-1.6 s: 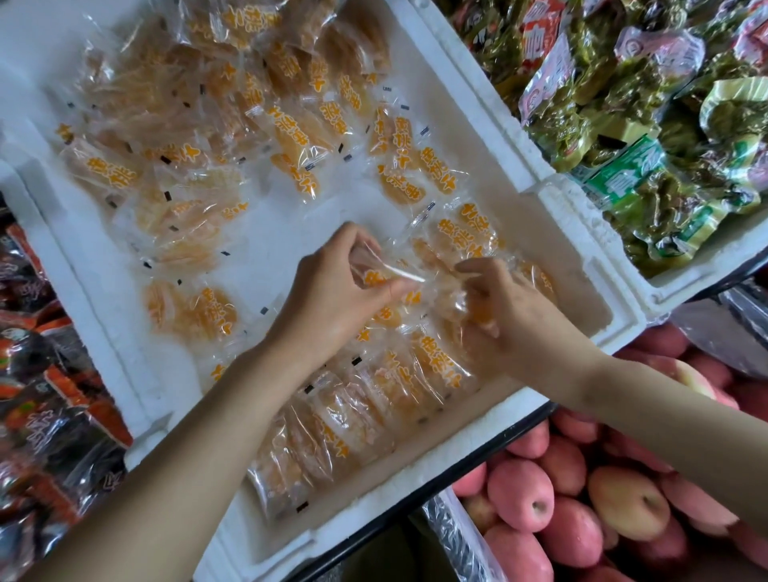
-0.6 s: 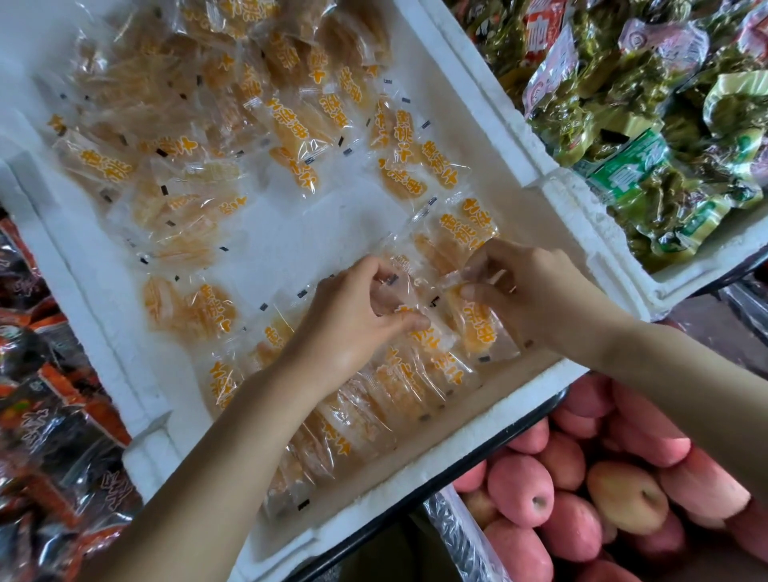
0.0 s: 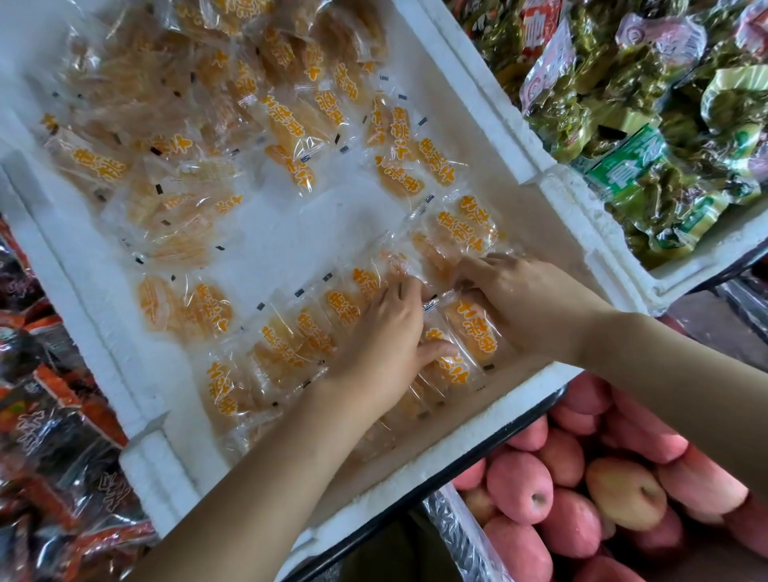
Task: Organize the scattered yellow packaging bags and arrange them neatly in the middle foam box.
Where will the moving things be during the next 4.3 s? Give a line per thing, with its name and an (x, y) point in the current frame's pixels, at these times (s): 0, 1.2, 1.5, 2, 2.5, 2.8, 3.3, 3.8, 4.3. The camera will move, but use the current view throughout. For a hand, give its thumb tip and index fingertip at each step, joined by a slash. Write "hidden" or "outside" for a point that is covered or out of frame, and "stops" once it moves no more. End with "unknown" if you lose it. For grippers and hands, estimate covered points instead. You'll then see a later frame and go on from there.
clear yellow snack packet: (180, 248) (180, 220) (180, 212) (231, 245) (191, 355) (211, 355) (233, 369) (240, 362) (247, 355)
clear yellow snack packet: (157, 302) hidden hidden (136, 286) (54, 355) (38, 371) (57, 378) (217, 336) (375, 278)
clear yellow snack packet: hidden hidden hidden hidden hidden hidden hidden (290, 276) (408, 263)
left hand: (461, 341)/(425, 299) (212, 298)/(173, 237) (220, 292)/(150, 242) (176, 273)/(134, 239) (131, 321)/(65, 287) (123, 330)/(48, 298) (140, 340)/(67, 311) (248, 306)/(220, 271) (375, 249)/(361, 222)
right hand: (459, 291)/(451, 287) (202, 244)/(202, 233) (231, 197)/(241, 194) (276, 242)/(288, 248) (224, 382)/(220, 361) (229, 380)/(166, 307) (209, 351)/(179, 305) (297, 273)/(317, 291) (415, 241)/(410, 221)

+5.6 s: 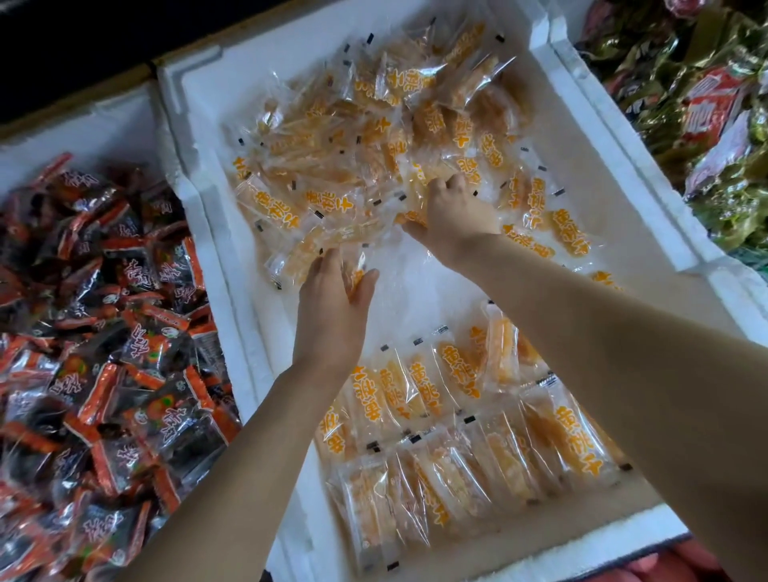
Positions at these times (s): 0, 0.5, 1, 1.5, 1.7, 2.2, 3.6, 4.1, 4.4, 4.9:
clear yellow snack packet: (502, 348) (501, 349) (501, 349) (486, 355) (484, 355) stops
clear yellow snack packet: (353, 274) (393, 278) (390, 298) (388, 318) (409, 323) (428, 346) hidden hidden hidden hidden
clear yellow snack packet: hidden hidden (532, 327) (525, 333) (523, 335) (517, 340) (506, 339) stops
clear yellow snack packet: (412, 220) (419, 233) (419, 233) (419, 233) (419, 233) (419, 233) (443, 236) (457, 249) (534, 198) (577, 264)
clear yellow snack packet: (422, 184) (418, 303) (439, 335) (439, 335) hidden hidden hidden hidden hidden hidden
clear yellow snack packet: (570, 233) (570, 233) (570, 233) (570, 233) (570, 233) (570, 233) hidden (580, 219) (613, 232) (626, 286)
left hand: (369, 264)/(354, 268) (408, 252)/(410, 263) (419, 281)/(402, 279) (428, 308)/(411, 300) (442, 312)/(435, 312) (437, 322)/(430, 329) (452, 265)/(446, 221) (451, 253)/(457, 244) (551, 200)/(546, 195) (634, 255)/(593, 254)
right hand: (406, 218)/(434, 185) (428, 282)/(416, 220) (493, 334)/(489, 268) (461, 319)/(434, 278) (432, 358)/(418, 290) (497, 320)/(490, 294) (506, 216)/(513, 176) (588, 225)/(580, 213) (598, 256)/(619, 248) (613, 308)/(626, 242)

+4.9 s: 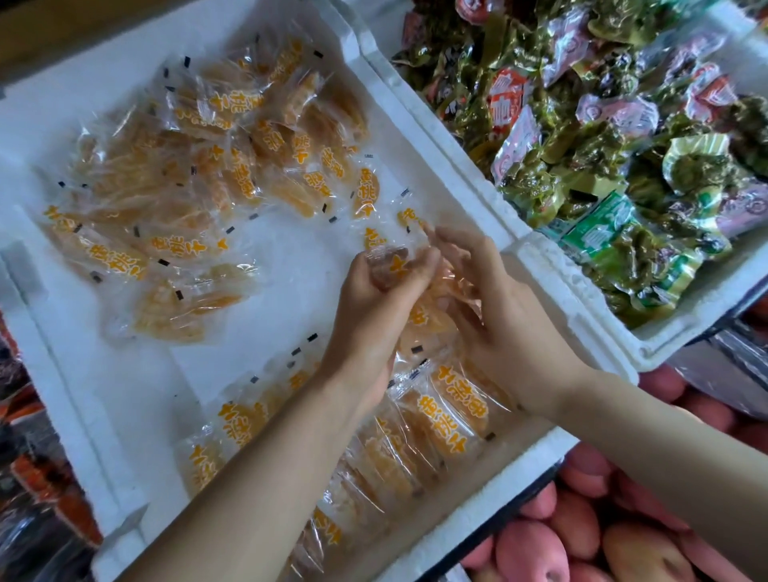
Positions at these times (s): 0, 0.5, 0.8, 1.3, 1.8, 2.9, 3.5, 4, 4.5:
clear yellow snack packet: (394, 266) (354, 262) (339, 276) (350, 298) (380, 300) (406, 325) (406, 325) hidden hidden
clear yellow snack packet: (449, 276) (412, 272) (422, 276) (468, 287) (459, 286) (433, 298) (433, 298) hidden hidden
clear yellow snack packet: (374, 241) (374, 241) (374, 241) (374, 241) (374, 241) (378, 250) (343, 214) (351, 319) (367, 337)
clear yellow snack packet: (412, 221) (412, 221) (412, 221) (412, 221) (412, 221) (408, 217) (385, 201) (397, 315) (401, 320)
left hand: (437, 250)/(417, 252) (379, 248)/(375, 249) (378, 259)/(369, 257) (389, 272)/(369, 279) (393, 299)/(378, 289) (384, 248)/(347, 212) (350, 210)/(332, 181) (363, 312)/(353, 291) (371, 320)/(356, 291)
right hand: (441, 299)/(432, 238) (401, 325)/(413, 256) (440, 297)/(435, 275) (454, 312)/(471, 265) (461, 295)/(482, 267) (424, 232)/(409, 191) (401, 197)/(380, 140) (386, 316)/(381, 272) (397, 319)/(401, 303)

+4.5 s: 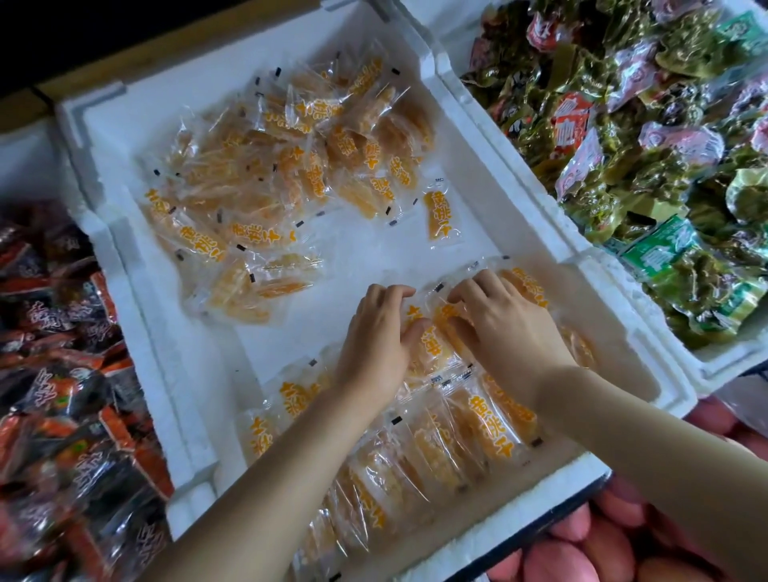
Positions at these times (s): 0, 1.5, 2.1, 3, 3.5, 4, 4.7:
clear yellow snack packet: (242, 310) (242, 295) (275, 361) (133, 410) (140, 405) (132, 407) (139, 402)
clear yellow snack packet: (199, 241) (199, 241) (199, 241) (240, 293) (250, 339) (235, 359) (239, 362)
left hand: (427, 318)/(412, 289) (243, 293)/(240, 271) (300, 351)/(293, 346) (157, 394)/(184, 409) (163, 392)/(183, 414) (158, 398)/(175, 392) (168, 393)/(181, 388)
right hand: (452, 319)/(457, 304) (312, 268)/(313, 258) (286, 371)/(267, 322) (240, 297)/(249, 255) (246, 352)/(252, 291) (214, 353)/(241, 299) (241, 333)/(228, 308)

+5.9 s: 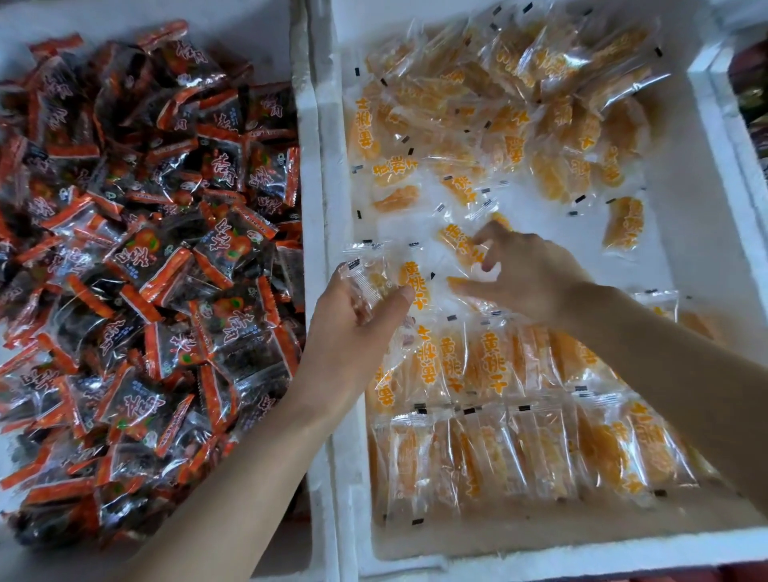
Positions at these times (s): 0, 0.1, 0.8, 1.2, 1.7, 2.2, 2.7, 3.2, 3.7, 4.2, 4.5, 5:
clear yellow snack packet: (624, 223) (624, 223) (624, 223) (624, 223) (624, 223) (624, 223) (624, 223) (624, 223) (625, 221) (635, 219) (638, 218) (643, 217)
clear yellow snack packet: (372, 282) (378, 284) (388, 284) (386, 269) (431, 243) (480, 228) (558, 234) (552, 266) stops
clear yellow snack packet: (461, 244) (461, 244) (476, 233) (492, 240) (533, 236) (514, 275) stops
clear yellow snack packet: (478, 300) (463, 286) (443, 287) stops
clear yellow snack packet: (611, 166) (611, 166) (611, 166) (611, 166) (611, 166) (611, 166) (611, 166) (611, 166) (611, 166) (611, 166) (611, 166) (607, 238)
clear yellow snack packet: (580, 173) (580, 173) (580, 173) (580, 173) (580, 173) (580, 173) (580, 173) (580, 173) (580, 173) (583, 185) (588, 185) (602, 176)
left hand: (412, 281)/(389, 303) (430, 281)/(392, 300) (422, 290)/(385, 315) (419, 269)/(384, 289) (463, 245)/(434, 263) (510, 219)/(478, 239) (563, 222)/(546, 203) (553, 277)/(557, 224) (569, 229)/(582, 187) (544, 189)/(574, 176) (568, 179)/(589, 166) (619, 167)/(607, 154)
right hand: (453, 283)/(472, 245) (450, 290)/(468, 250) (465, 239)/(483, 205) (482, 245)/(503, 215) (520, 247)/(534, 208) (533, 235)/(532, 218) (594, 237)/(611, 222) (571, 265)/(581, 220) (625, 226)/(630, 192) (665, 236)/(648, 214) (620, 185)/(638, 167) (634, 251)/(633, 248)

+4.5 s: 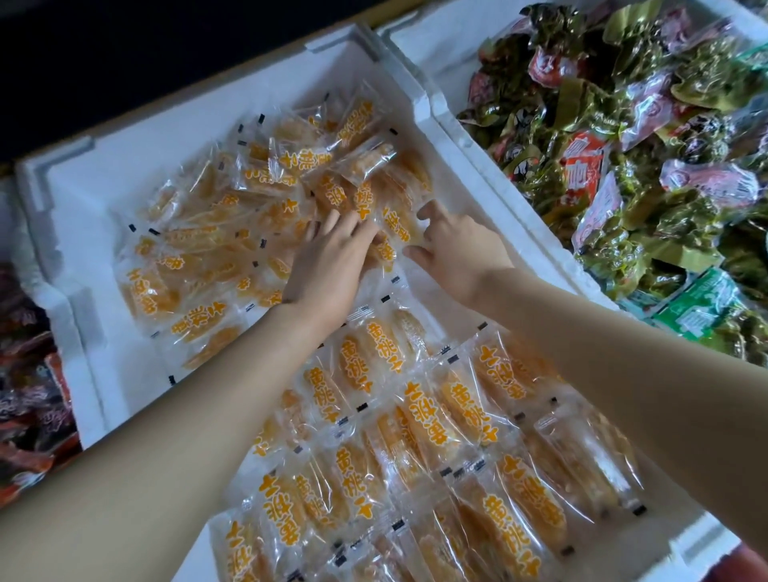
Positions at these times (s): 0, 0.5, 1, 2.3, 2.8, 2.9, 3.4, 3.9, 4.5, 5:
clear yellow snack packet: (446, 257) (446, 257) hidden hidden (478, 293) (478, 293) (478, 293) hidden hidden hidden
clear yellow snack packet: (397, 224) (422, 292) (441, 299) hidden (446, 302) (446, 302) (446, 302) hidden hidden hidden
clear yellow snack packet: (383, 251) (368, 254) (346, 265) (435, 285) (580, 367) (594, 408) (614, 454) hidden hidden hidden
left hand: (361, 253)/(373, 235) (374, 243)/(361, 234) (360, 255)/(349, 257) (414, 259)/(410, 258) (519, 411)/(506, 368) (539, 457)/(515, 408) (539, 474)/(524, 425) (275, 346)/(246, 299) (261, 349)/(228, 313) (222, 303)/(206, 292)
right hand: (409, 239)/(421, 214) (449, 295)/(451, 289) (432, 275)/(401, 250) (413, 309)/(410, 241) (568, 408)/(567, 350) (585, 451)/(585, 396) (629, 448)/(636, 436) (391, 280)/(396, 207) (373, 268)/(363, 214) (378, 246)/(340, 197)

